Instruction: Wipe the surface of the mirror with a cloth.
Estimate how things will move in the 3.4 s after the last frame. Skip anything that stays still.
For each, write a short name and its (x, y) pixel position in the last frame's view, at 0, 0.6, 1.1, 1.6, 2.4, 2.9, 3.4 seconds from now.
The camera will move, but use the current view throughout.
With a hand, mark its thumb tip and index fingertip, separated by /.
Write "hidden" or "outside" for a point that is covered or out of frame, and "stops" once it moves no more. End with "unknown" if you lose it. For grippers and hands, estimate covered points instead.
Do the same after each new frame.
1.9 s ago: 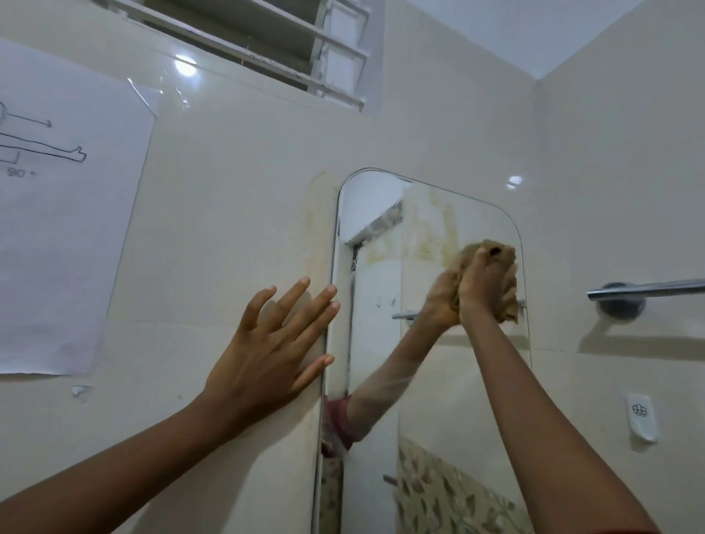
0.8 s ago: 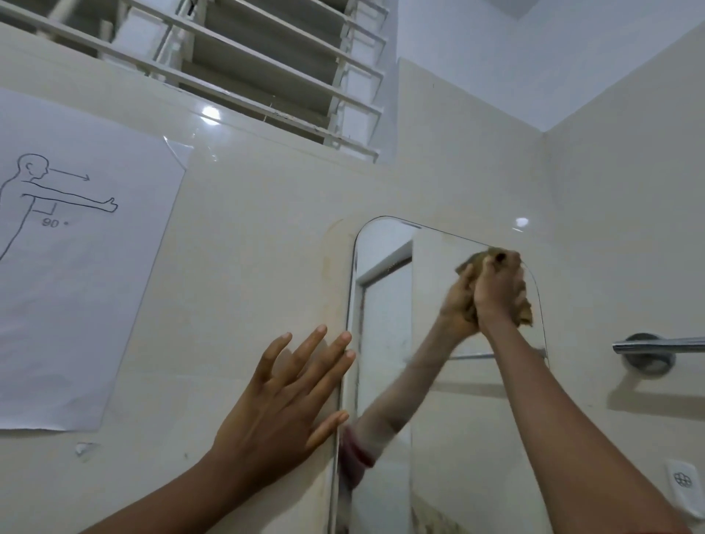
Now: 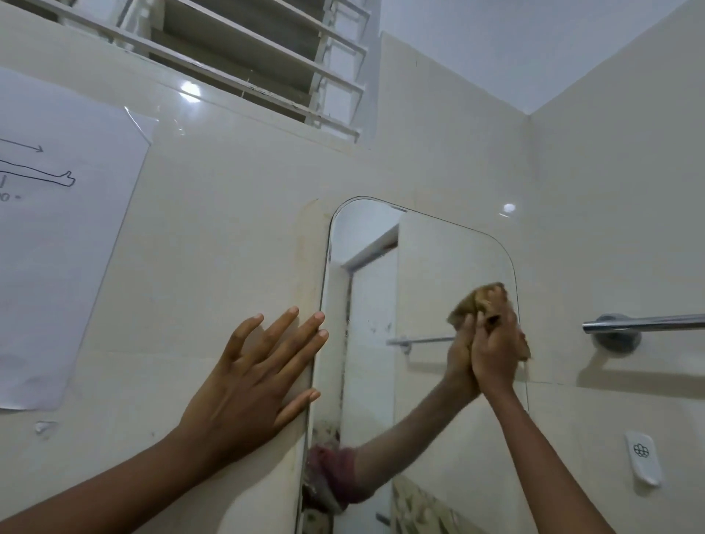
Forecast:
brown cloth: (495, 317) (358, 387) (518, 415) (348, 454) (517, 532) outside (349, 341)
left hand: (311, 388)/(313, 330) (306, 391)/(322, 330) (311, 398)/(315, 335) (289, 375)/(316, 332) (292, 373)/(307, 329) (280, 367)/(305, 322) (274, 351)/(286, 312)
right hand: (479, 315)/(491, 291) (316, 404)/(316, 356) (510, 408)/(521, 393) (310, 474)/(318, 419) (509, 523)/(528, 501) outside/(321, 515) (318, 357)/(312, 313)

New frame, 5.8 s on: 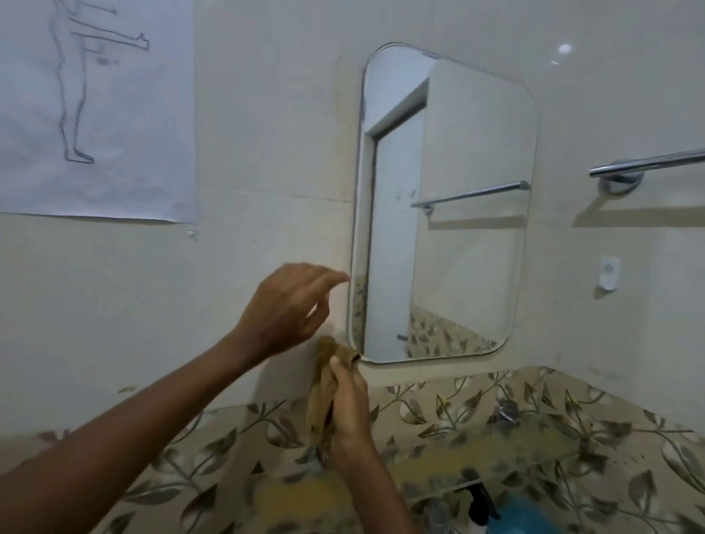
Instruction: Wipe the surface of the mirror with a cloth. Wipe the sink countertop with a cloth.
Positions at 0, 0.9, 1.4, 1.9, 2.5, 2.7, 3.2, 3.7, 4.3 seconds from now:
brown cloth: (327, 391) (291, 504) (294, 500) (312, 499) (367, 476) (371, 470) (370, 468) (442, 449) (542, 414)
left hand: (324, 295)/(345, 279) (247, 464)/(246, 475) (249, 449)/(251, 432) (267, 443)/(282, 434) (297, 454)/(313, 439) (318, 477)/(326, 462) (315, 469)/(319, 462) (314, 472)/(316, 464) (309, 480)/(315, 468)
right hand: (335, 356)/(324, 355) (322, 440)/(315, 430) (238, 528)/(249, 464) outside/(263, 478) (362, 489)/(347, 450) (345, 467)/(346, 446) (356, 472)/(352, 446) (436, 446)/(428, 424) (565, 390)/(549, 400)

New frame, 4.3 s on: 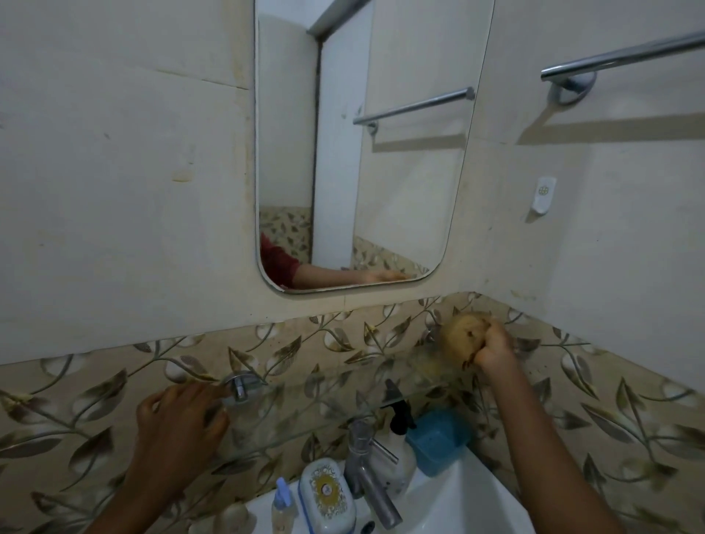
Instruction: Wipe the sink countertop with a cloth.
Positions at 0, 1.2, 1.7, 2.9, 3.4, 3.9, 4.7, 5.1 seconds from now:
brown cloth: (463, 337) (458, 358) (403, 369) (212, 443) (212, 441) (430, 367) (427, 365) (247, 428)
left hand: (216, 419)/(224, 406) (221, 416)/(231, 405) (220, 416)/(233, 406) (89, 430)/(121, 407) (157, 411)/(179, 390) (217, 391)/(234, 376) (214, 403)/(235, 390) (141, 403)/(177, 386)
right hand: (485, 314)/(470, 324) (435, 348)/(442, 351) (383, 359)/(385, 352) (148, 428)/(167, 414) (203, 466)/(204, 424) (427, 362)/(425, 364) (407, 351)/(409, 359) (196, 424)/(214, 413)

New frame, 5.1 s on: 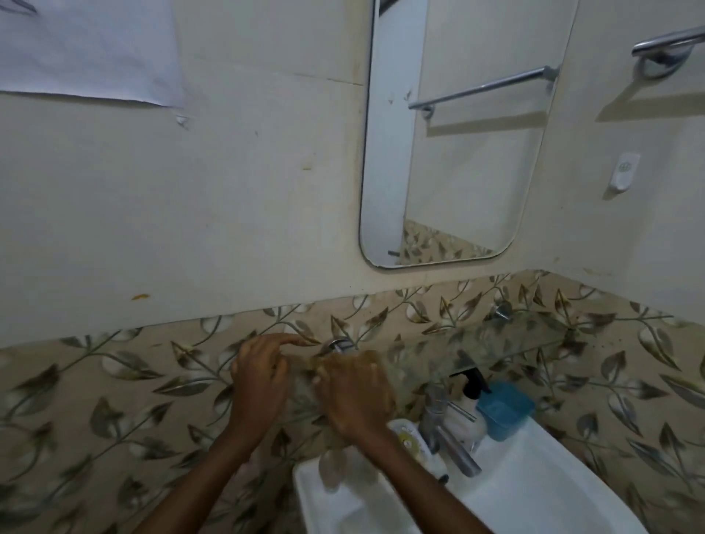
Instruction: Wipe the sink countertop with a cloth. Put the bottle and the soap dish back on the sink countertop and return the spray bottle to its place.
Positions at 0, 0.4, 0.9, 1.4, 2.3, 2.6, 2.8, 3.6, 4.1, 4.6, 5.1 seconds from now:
brown cloth: (358, 380) (297, 425) (378, 467) (554, 450) (503, 408) stops
beige lotion bottle: (333, 469) (333, 469) (339, 469) (345, 468) (329, 468) (329, 464) (347, 458) (298, 347) stops
small clear bottle with blue pump: (375, 454) (375, 454) (375, 454) (375, 454) (375, 454) (375, 454) (375, 454) (377, 456) (391, 334) (373, 334) (373, 338)
left hand: (282, 353)/(304, 342) (264, 369)/(282, 357) (358, 466)/(350, 441) (365, 468)/(372, 449) (338, 468)/(338, 449) (333, 462)/(335, 449) (347, 460)/(351, 433) (302, 344)/(300, 308) (306, 349)/(303, 307) (306, 354)/(298, 303) (305, 366)/(281, 311)
right hand: (319, 374)/(323, 368) (276, 392)/(265, 398) (371, 457)/(367, 429) (556, 447)/(556, 432) (523, 399)/(520, 389) (452, 441)/(443, 436) (392, 462)/(388, 441) (365, 472)/(376, 461) (366, 352)/(388, 354) (358, 351)/(371, 337) (425, 430)/(416, 437)

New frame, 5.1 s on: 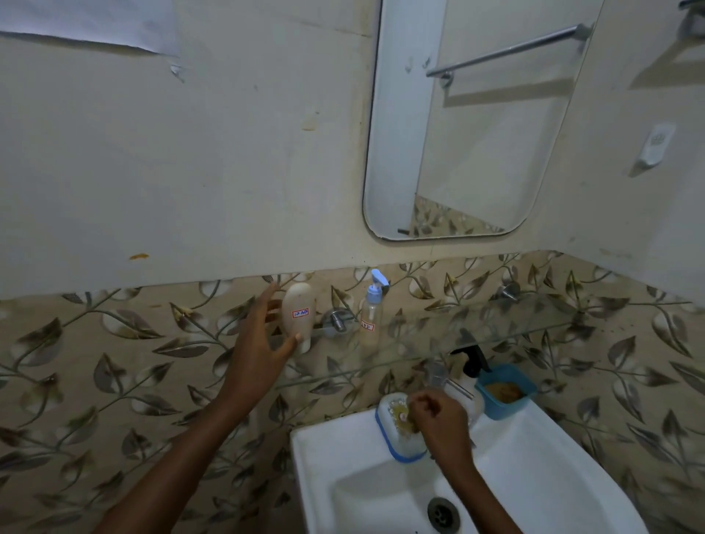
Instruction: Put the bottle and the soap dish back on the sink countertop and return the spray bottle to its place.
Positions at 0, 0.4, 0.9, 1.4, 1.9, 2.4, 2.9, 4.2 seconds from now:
white and blue soap dish: (399, 426) (397, 419) (469, 378) (424, 322) stops
white spray bottle with black trigger: (464, 392) (464, 392) (467, 390) (470, 388) (471, 387) (495, 402) (563, 363) (560, 276)
left hand: (301, 334)/(278, 278) (298, 339)/(264, 281) (298, 329)/(277, 277) (310, 320)/(290, 274) (306, 306)/(280, 260) (313, 301)/(303, 259) (329, 302)/(327, 272) (312, 301)/(321, 289)
right hand: (419, 403)/(410, 409) (383, 434)/(416, 405) (454, 409)/(483, 375) (412, 329)/(453, 304) (458, 383)/(470, 376) (492, 389)/(498, 387) (567, 333)/(568, 331) (552, 264)/(572, 256)

